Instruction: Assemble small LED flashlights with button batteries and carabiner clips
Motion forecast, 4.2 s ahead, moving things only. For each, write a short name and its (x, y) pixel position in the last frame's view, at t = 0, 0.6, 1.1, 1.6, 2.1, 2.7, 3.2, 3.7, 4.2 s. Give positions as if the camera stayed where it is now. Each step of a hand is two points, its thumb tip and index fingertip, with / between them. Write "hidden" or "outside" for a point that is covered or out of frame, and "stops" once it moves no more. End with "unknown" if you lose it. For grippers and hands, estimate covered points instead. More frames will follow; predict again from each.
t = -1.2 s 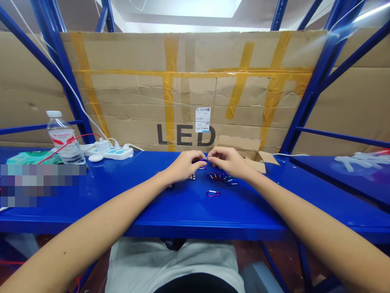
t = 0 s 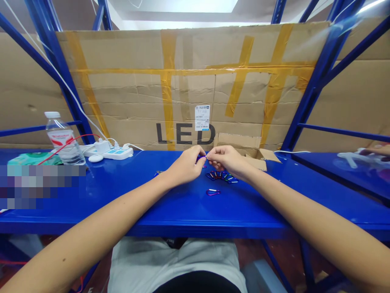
purple flashlight body: (200, 158) (201, 159) (201, 157) (203, 158) (203, 157) (196, 151) (190, 149) stops
small flashlight end cap: (207, 157) (207, 158) (206, 157) (207, 158) (207, 156) (231, 141) hidden hidden hidden
left hand: (204, 158)/(206, 159) (203, 161)/(204, 163) (203, 155)/(204, 160) (203, 158)/(204, 160) (203, 160)/(205, 161) (199, 154)/(202, 151) (193, 149)/(196, 147) stops
right hand: (206, 157)/(211, 161) (206, 158)/(213, 162) (207, 157)/(211, 160) (205, 158)/(214, 162) (206, 156)/(212, 160) (232, 142)/(233, 143) (228, 154)/(222, 153) (220, 158)/(217, 155) (221, 150)/(221, 150)

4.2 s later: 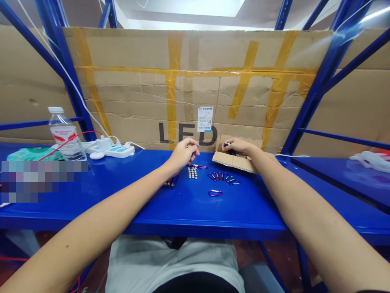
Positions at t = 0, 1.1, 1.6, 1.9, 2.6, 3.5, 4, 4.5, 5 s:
small flashlight end cap: (226, 145) (210, 135) (203, 148) (202, 149) (201, 154) stops
left hand: (195, 148)/(198, 146) (200, 151)/(200, 149) (202, 153)/(204, 153) (202, 155)/(202, 153) (197, 154)/(197, 158) (197, 153)/(200, 154) (198, 155)/(202, 152) (198, 153)/(198, 158) (197, 156)/(199, 156)
right hand: (222, 151)/(223, 151) (211, 137)/(211, 138) (202, 145)/(205, 147) (201, 149)/(203, 150) (199, 153)/(205, 157) (199, 153)/(207, 156) stops

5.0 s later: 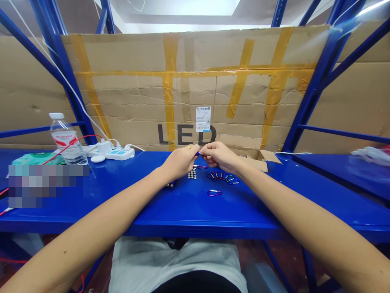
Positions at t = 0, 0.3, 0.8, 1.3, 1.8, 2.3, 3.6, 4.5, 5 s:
purple flashlight body: (197, 154) (196, 152) (196, 152) (193, 150) (181, 149) (179, 148) (186, 154) (181, 149) (182, 149)
small flashlight end cap: (199, 153) (199, 151) (200, 151) (205, 146) hidden hidden hidden hidden hidden
small flashlight end cap: hidden hidden hidden hidden hidden hidden (216, 140) (204, 157) (196, 169)
left hand: (195, 156)/(197, 156) (196, 154)/(197, 156) (198, 154)/(199, 156) (199, 151)/(199, 151) (185, 145)/(180, 146) (184, 145)/(179, 146) (192, 151)/(188, 151) (186, 145)/(182, 146) (186, 144)/(183, 146)
right hand: (196, 152)/(206, 156) (197, 151)/(206, 155) (199, 153)/(206, 155) (206, 145)/(211, 148) (235, 155)/(233, 155) (219, 156)/(216, 155) (217, 143)/(215, 142) (197, 186)/(200, 185) (196, 171)/(201, 172)

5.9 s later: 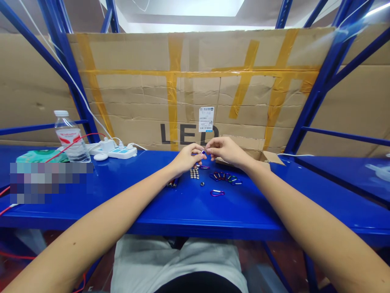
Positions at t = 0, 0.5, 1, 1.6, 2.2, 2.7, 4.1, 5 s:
small flashlight end cap: (206, 150) (206, 151) (204, 150) (205, 153) (204, 153) (204, 154) (205, 155) (229, 142)
left hand: (204, 156)/(205, 152) (205, 156)/(204, 154) (203, 154)/(201, 153) (202, 157)/(202, 160) (202, 153)/(202, 159) (202, 156)/(202, 157) (201, 155)/(201, 158) (199, 146)/(198, 149)
right hand: (206, 151)/(206, 151) (207, 153)/(207, 152) (208, 153)/(201, 152) (206, 153)/(210, 157) (205, 155)/(211, 160) (204, 155)/(210, 161) (203, 157)/(209, 161) (228, 143)/(232, 148)

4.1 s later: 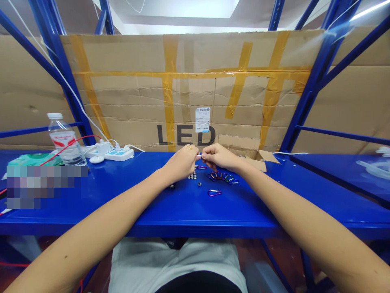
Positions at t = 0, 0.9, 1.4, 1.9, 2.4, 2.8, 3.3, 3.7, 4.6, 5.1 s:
purple flashlight body: (197, 156) (189, 152) (183, 152) (187, 153) (195, 153) (198, 153) (198, 153) (199, 157) (199, 160) (201, 161)
small flashlight end cap: (199, 184) (199, 184) (199, 184) (197, 179) (201, 151) (201, 153) (201, 153) (203, 156) (203, 160) (204, 160)
small flashlight end cap: (201, 155) (225, 142) hidden hidden hidden hidden hidden hidden hidden hidden
left hand: (197, 156)/(198, 159) (195, 146)/(194, 149) (189, 146)/(187, 148) (193, 145)/(192, 149) (201, 151)/(201, 157) (202, 155)/(203, 156) (200, 154)/(200, 155) (202, 158)/(201, 159) (199, 163)/(200, 165) (199, 161)/(202, 163)
right hand: (200, 157)/(206, 162) (224, 143)/(228, 148) (207, 172)/(204, 171) (201, 177)/(197, 180) (205, 150)/(201, 148) (202, 154)/(204, 154) (203, 154)/(200, 154) (206, 156)/(205, 161) (204, 162)/(208, 166) (202, 163)/(210, 166)

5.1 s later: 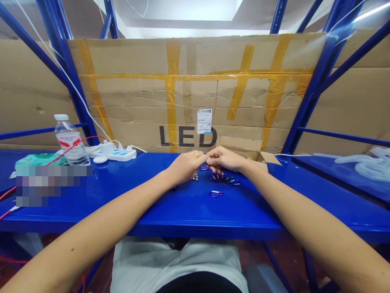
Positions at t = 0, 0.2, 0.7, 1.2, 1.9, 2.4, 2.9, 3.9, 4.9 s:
purple flashlight body: (203, 162) (204, 160) (202, 160) (204, 159) (204, 156) (196, 154) (178, 140) (164, 141) (198, 184)
small flashlight end cap: (207, 161) (207, 160) (206, 160) (207, 158) (208, 155) (208, 152) hidden hidden hidden
small open cardboard box: (243, 155) (243, 155) (243, 155) (243, 155) (243, 155) (243, 155) (243, 155) (242, 157) (222, 149)
left hand: (201, 162)/(204, 164) (205, 161)/(204, 163) (202, 161)/(202, 163) (205, 160)/(204, 164) (205, 157)/(207, 161) (203, 153)/(204, 156) (181, 134)/(178, 139) (166, 141)/(163, 146) (201, 186)/(197, 187)
right hand: (204, 165)/(212, 167) (204, 162)/(212, 165) (204, 165)/(212, 167) (205, 164)/(213, 166) (209, 159)/(212, 161) (208, 155)/(213, 158) (233, 150)/(237, 152) (254, 160)/(253, 157) (241, 152)/(238, 147)

